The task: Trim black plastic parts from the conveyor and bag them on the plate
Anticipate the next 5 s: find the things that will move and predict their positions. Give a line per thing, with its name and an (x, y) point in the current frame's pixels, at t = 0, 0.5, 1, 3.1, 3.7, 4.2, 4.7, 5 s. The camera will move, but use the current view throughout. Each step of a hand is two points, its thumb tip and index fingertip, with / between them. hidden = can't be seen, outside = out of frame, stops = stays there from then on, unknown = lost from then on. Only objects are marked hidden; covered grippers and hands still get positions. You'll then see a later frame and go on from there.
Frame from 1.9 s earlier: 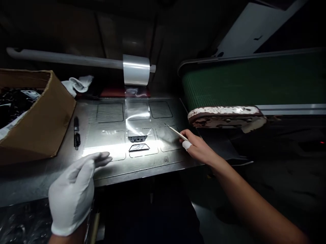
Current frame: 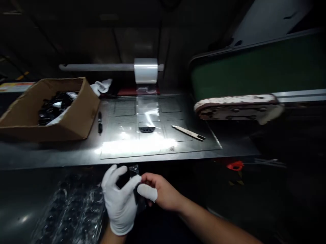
black plastic part: (134, 182) (100, 212) outside hidden hidden hidden hidden hidden
black plastic part: (147, 129) (147, 129) (147, 129) (153, 124) hidden hidden (157, 149) (153, 148)
black plastic part: hidden hidden hidden outside outside outside (270, 127) (191, 161)
left hand: (134, 180)/(138, 178) (90, 214)/(91, 219) (40, 235)/(36, 240) (147, 123)/(147, 123) unknown
right hand: (142, 187)/(143, 187) (117, 214)/(116, 213) (167, 182)/(166, 182) outside outside outside (287, 148)/(275, 140) (208, 180)/(209, 172)

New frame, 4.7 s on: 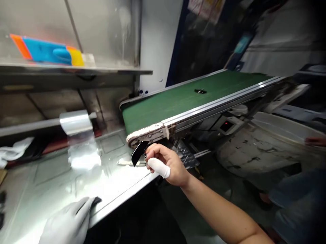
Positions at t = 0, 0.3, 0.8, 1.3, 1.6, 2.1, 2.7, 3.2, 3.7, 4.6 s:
black plastic part: (96, 201) (87, 204) stops
black plastic part: (139, 153) (110, 202) outside outside outside outside outside outside outside (121, 242)
left hand: (90, 211)/(95, 201) (88, 223)/(93, 213) (95, 236)/(113, 235) (98, 236)/(112, 240) (99, 239)/(113, 237) outside/(114, 243) outside outside outside/(116, 234) outside/(116, 224)
right hand: (149, 163)/(149, 158) (123, 214)/(121, 205) outside/(111, 242) outside/(113, 240) outside/(115, 241) outside/(105, 239) outside/(103, 237) (107, 243)/(103, 233) (120, 241)/(116, 230) (124, 242)/outside

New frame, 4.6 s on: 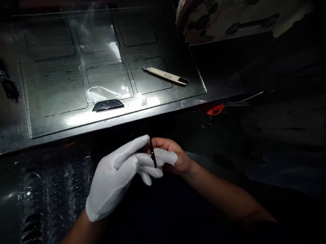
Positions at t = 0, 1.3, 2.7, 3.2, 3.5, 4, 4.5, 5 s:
beige utility knife: (166, 75) (166, 75) (166, 75) (161, 72) (134, 125) (130, 160) (128, 160) (131, 161)
black plastic part: (153, 152) (130, 159) hidden (87, 155) (92, 166) (106, 178) (104, 180) (109, 182)
left hand: (138, 153)/(146, 135) (127, 161)/(134, 145) unknown
right hand: (156, 153)/(151, 153) (149, 158)/(140, 149) unknown

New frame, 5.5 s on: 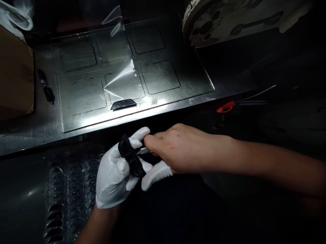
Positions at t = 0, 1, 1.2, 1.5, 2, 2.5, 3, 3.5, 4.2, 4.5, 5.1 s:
beige utility knife: (147, 151) (166, 125) (158, 130) (150, 134) (151, 132) (150, 137) (148, 139) (151, 144) (152, 142) (151, 141) (173, 76)
black plastic part: (131, 157) (133, 144) (139, 149) (142, 152) (144, 151) (138, 146) (139, 147) (134, 144) (128, 139) (128, 141) (122, 139)
left hand: (120, 160)/(138, 144) (127, 142)/(138, 132) (137, 149)/(145, 138) (141, 152)/(148, 143) (147, 151)/(150, 143) (139, 147)/(143, 137) (140, 147)/(142, 136) (133, 143)/(135, 134) (128, 138)/(128, 131) (133, 141)/(128, 131) (119, 142)/(119, 130)
right hand: (155, 159)/(150, 150) (169, 129)/(154, 127) (166, 135)/(149, 128) (164, 134)/(144, 127) (168, 131)/(152, 129) (172, 139)/(157, 137) (167, 139)/(156, 139) (167, 143)/(164, 145) (168, 140)/(162, 142) (165, 140)/(157, 140) (176, 78)/(170, 69)

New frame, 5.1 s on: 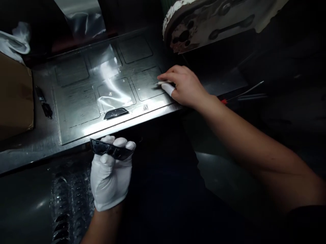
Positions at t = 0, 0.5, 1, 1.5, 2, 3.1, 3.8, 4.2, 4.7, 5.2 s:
beige utility knife: (163, 83) (175, 82) (175, 82) (175, 82) (175, 82) (175, 82) (175, 82) (175, 82) (170, 83) (172, 78)
black plastic part: (112, 150) (141, 144) (155, 142) hidden hidden (126, 139) (111, 127) (109, 104) (113, 103) (113, 103)
red air blow gun: (224, 102) (228, 105) (255, 137) (190, 150) (196, 150) (221, 106) stops
right hand: (165, 84)/(159, 76) (209, 110)/(205, 110) (248, 140)/(231, 133) (188, 154)/(191, 153) (195, 156)/(192, 151) (153, 140)/(147, 135) (119, 127)/(116, 125) (120, 96)/(121, 99) (187, 84)/(175, 77) (188, 87)/(174, 76)

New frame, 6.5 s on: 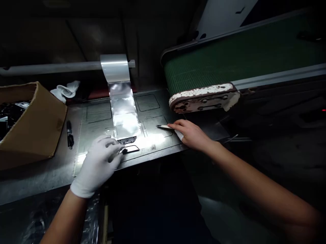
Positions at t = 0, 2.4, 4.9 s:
black plastic part: (311, 37) hidden (139, 178)
left hand: (123, 150)/(126, 147) (84, 185)/(84, 174) (122, 178)/(134, 165)

